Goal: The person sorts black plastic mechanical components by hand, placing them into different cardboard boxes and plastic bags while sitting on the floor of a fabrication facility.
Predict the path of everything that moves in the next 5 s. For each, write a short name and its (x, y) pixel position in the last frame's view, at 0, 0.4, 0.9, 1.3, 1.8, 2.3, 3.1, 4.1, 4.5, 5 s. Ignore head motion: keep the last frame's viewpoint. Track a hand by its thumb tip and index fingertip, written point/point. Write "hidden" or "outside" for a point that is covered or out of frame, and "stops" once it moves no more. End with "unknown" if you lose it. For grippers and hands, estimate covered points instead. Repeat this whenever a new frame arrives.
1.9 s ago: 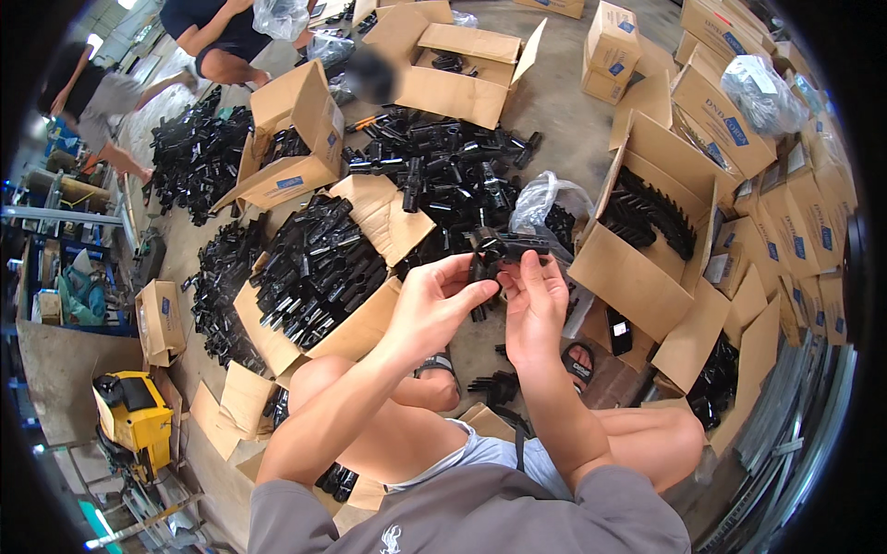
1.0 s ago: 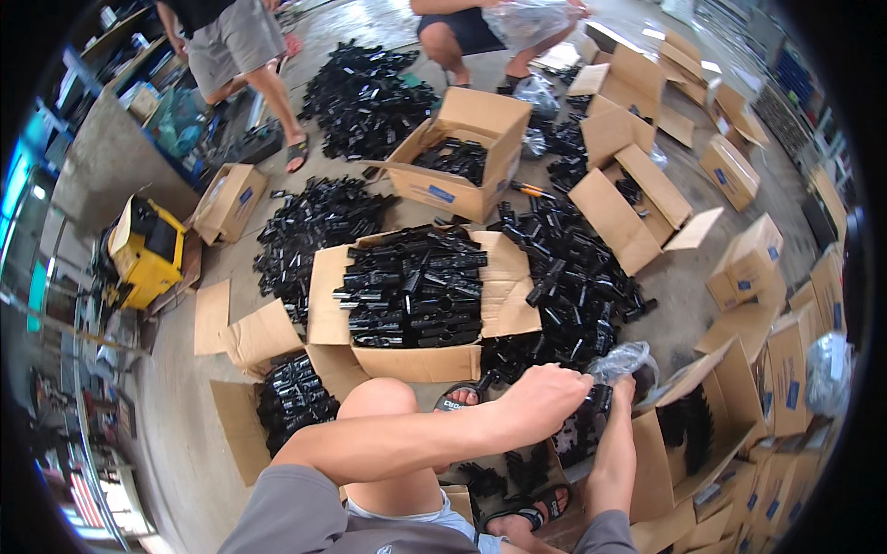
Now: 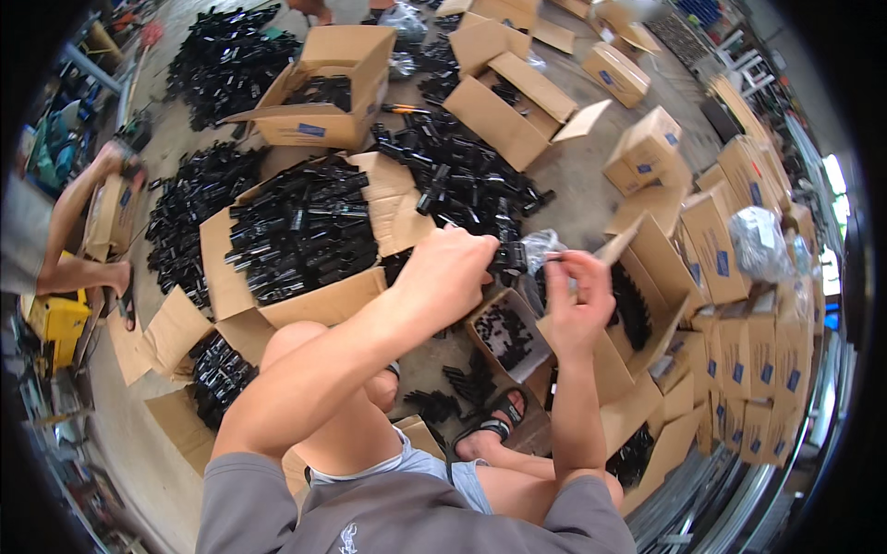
black pipe joint assembly: (507, 258) (505, 292) (503, 298) (511, 297) (550, 291) (544, 292) (539, 297) (537, 292) (524, 263) (545, 250)
left hand: (481, 278)/(482, 258) (487, 295)/(489, 281) (488, 297)/(487, 284) (494, 303)/(499, 271) (524, 302)/(528, 266) (521, 297)/(522, 274) (520, 309)/(525, 302) (532, 300)/(542, 296) (517, 276)/(522, 263) (520, 284)/(515, 245)
right hand: (554, 264)/(564, 253) (513, 293)/(515, 285) (514, 295)/(515, 286) (518, 294)/(528, 281) (542, 313)/(541, 300) (547, 304)/(538, 308) (555, 302)/(542, 310) (501, 333)/(498, 335) (529, 287)/(530, 278) (541, 276)/(544, 266)

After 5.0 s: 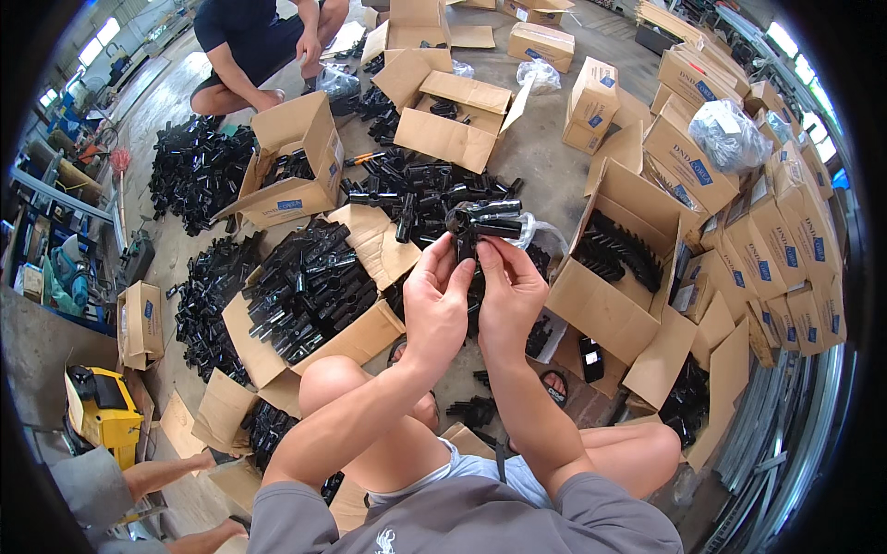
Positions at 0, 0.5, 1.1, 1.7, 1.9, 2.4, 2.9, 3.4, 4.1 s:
black pipe joint assembly: (478, 224) (482, 226) (485, 226) (489, 213) (477, 207) (473, 207) (485, 210) (500, 237) (268, 181)
left hand: (468, 260)/(455, 231) (472, 264)/(457, 230) (473, 262)/(460, 228) (475, 253)/(457, 217) (459, 247)/(438, 215) (462, 236)/(449, 208) (467, 252)/(450, 217) (498, 268)/(482, 229) (285, 205)/(275, 204)
right hand: (481, 247)/(484, 237) (485, 245)/(487, 236) (487, 244)/(491, 236) (499, 231)/(491, 224) (484, 223)/(476, 220) (478, 223)/(478, 222) (492, 227)/(487, 221) (536, 215)/(520, 217) (481, 232)/(472, 220)

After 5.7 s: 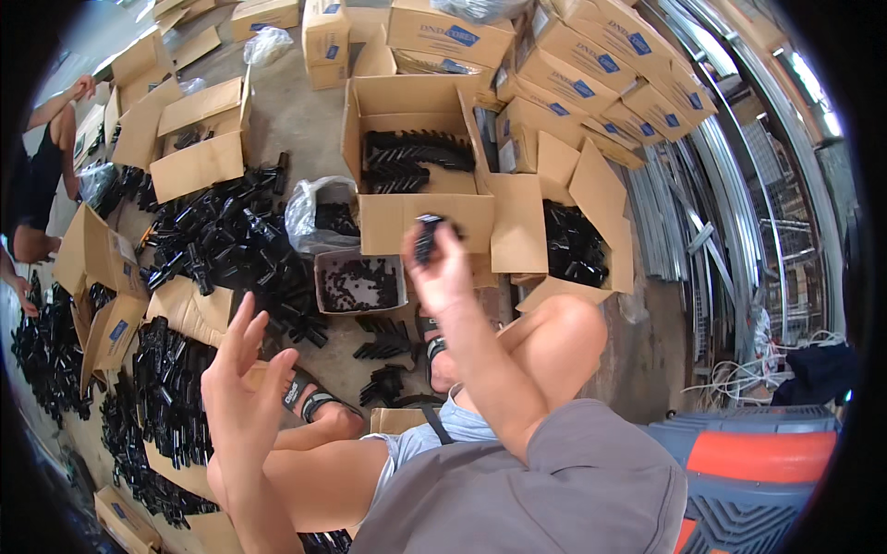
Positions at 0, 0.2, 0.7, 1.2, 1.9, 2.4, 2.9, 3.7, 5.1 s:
black pipe joint assembly: (428, 235) (548, 221) hidden hidden hidden hidden hidden hidden hidden
black pipe joint half: hidden hidden hidden hidden (303, 311) (189, 275) (196, 279) (203, 282) (264, 273)
left hand: (290, 349)/(253, 285) (284, 352)/(248, 292) (286, 339)/(272, 297) (305, 345)/(286, 306) (312, 342)/(290, 314) (204, 297)/(198, 283) (215, 302)/(206, 286) (221, 309)/(214, 289) (270, 329)/(265, 293)
right hand: (414, 233)/(396, 234) (565, 227)/(536, 215) (394, 331)/(398, 333) (409, 366)/(410, 367) (315, 292)/(304, 313) (344, 268)/(355, 281) (374, 392)/(368, 388) (365, 380)/(359, 378) (302, 272)/(303, 265)

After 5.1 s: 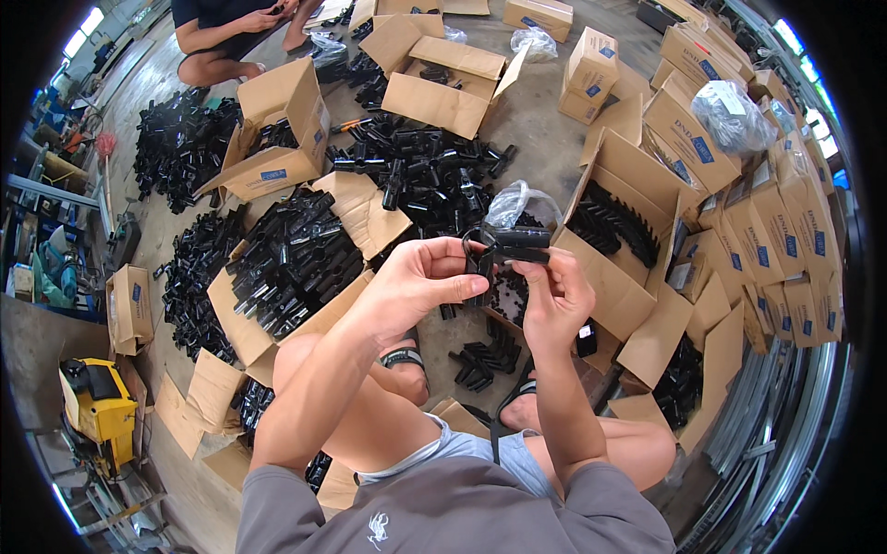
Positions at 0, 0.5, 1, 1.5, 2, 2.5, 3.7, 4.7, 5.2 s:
black pipe joint half: (499, 240) (500, 235) (503, 237) (509, 237) (485, 227) (468, 210) (458, 217) (484, 232) (508, 233)
black pipe joint half: (510, 255) (507, 252) (507, 248) (511, 248) (487, 238) (471, 217) (466, 228) (490, 240) (511, 243)
left hand: (482, 285)/(489, 255) (482, 279)/(486, 245) (492, 282)/(491, 249) (502, 296)/(499, 258) (476, 278)/(474, 237) (453, 250)/(445, 217) (455, 260)/(447, 219) (482, 289)/(481, 195) (495, 296)/(505, 216)
right hand: (525, 260)/(529, 256) (518, 262)/(530, 246) (531, 252)/(537, 222) (534, 250)/(536, 223) (573, 210)/(564, 193) (521, 230)/(521, 230) (497, 206)/(490, 193) (512, 250)/(506, 212) (526, 254)/(533, 200)

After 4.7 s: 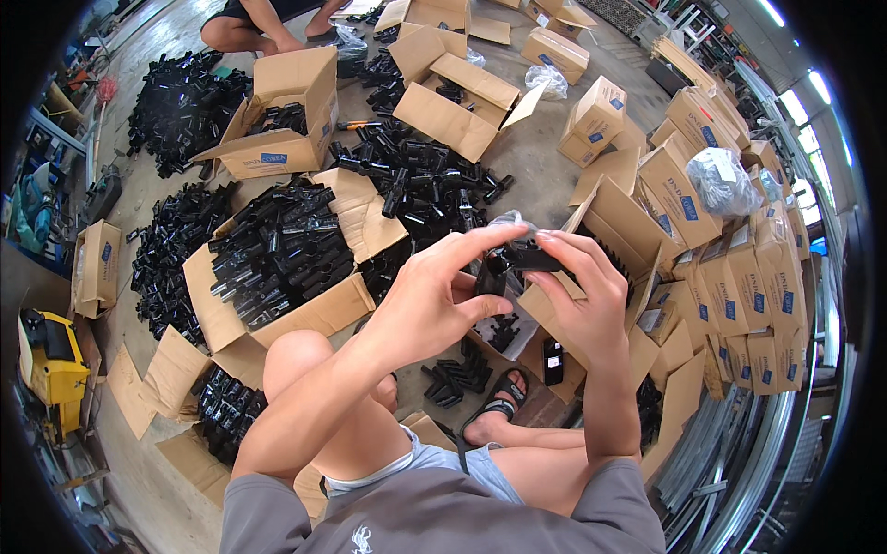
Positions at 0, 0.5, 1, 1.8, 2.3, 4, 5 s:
black pipe joint half: (516, 255) (536, 260) (527, 259) (493, 243) (465, 232) (495, 216) (495, 225)
black pipe joint half: (520, 263) (538, 269) (529, 268) (496, 252) (468, 242) (499, 226) (494, 237)
left hand: (504, 307)/(523, 222) (517, 315)/(544, 244) (514, 309)/(536, 241) (490, 251)/(487, 224) (458, 237)/(456, 212) (494, 250)/(481, 203) (488, 252)/(476, 206)
right hand: (533, 275)/(539, 241) (547, 281)/(558, 233) (552, 280)/(562, 233) (569, 238)/(553, 227) (493, 329)/(492, 329) (503, 238)/(506, 227) (503, 242)/(500, 236)

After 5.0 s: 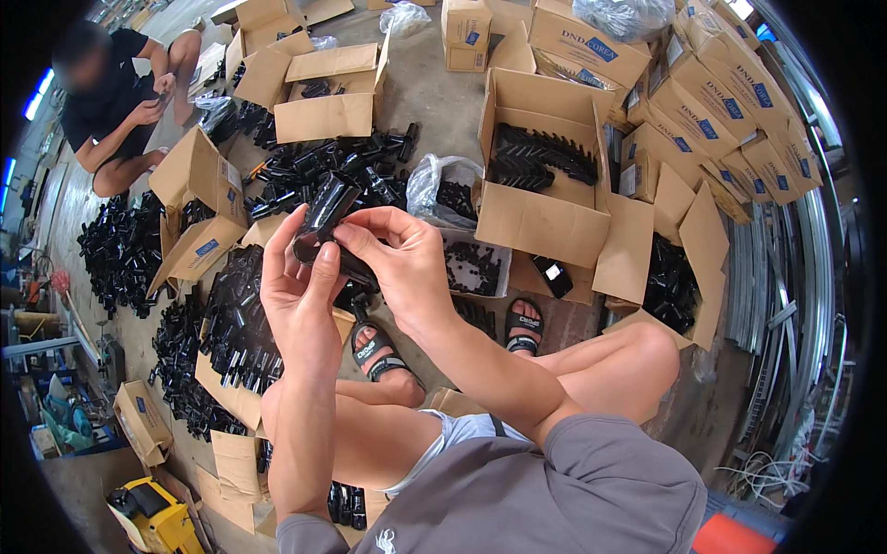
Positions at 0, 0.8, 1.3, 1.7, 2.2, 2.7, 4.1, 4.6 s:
black pipe joint half: (326, 219) (337, 208) (335, 217) (341, 216) (333, 217) (329, 216) (371, 207) (375, 213)
black pipe joint half: (333, 229) (345, 213) (344, 222) (349, 221) (341, 222) (336, 222) (379, 215) (382, 222)
left hand: (330, 249)/(301, 213) (344, 245)/(311, 205) (349, 248)/(317, 206) (353, 249)/(321, 206) (345, 247)/(313, 207) (342, 251)/(309, 210) (374, 256)/(369, 219) (388, 269)/(379, 232)
right hand: (341, 229)/(343, 222) (351, 227)/(354, 223) (369, 224)/(366, 222) (365, 225)/(363, 218) (365, 226)/(360, 217) (376, 214)/(375, 194) (402, 194)/(393, 169) (403, 206)/(396, 189)

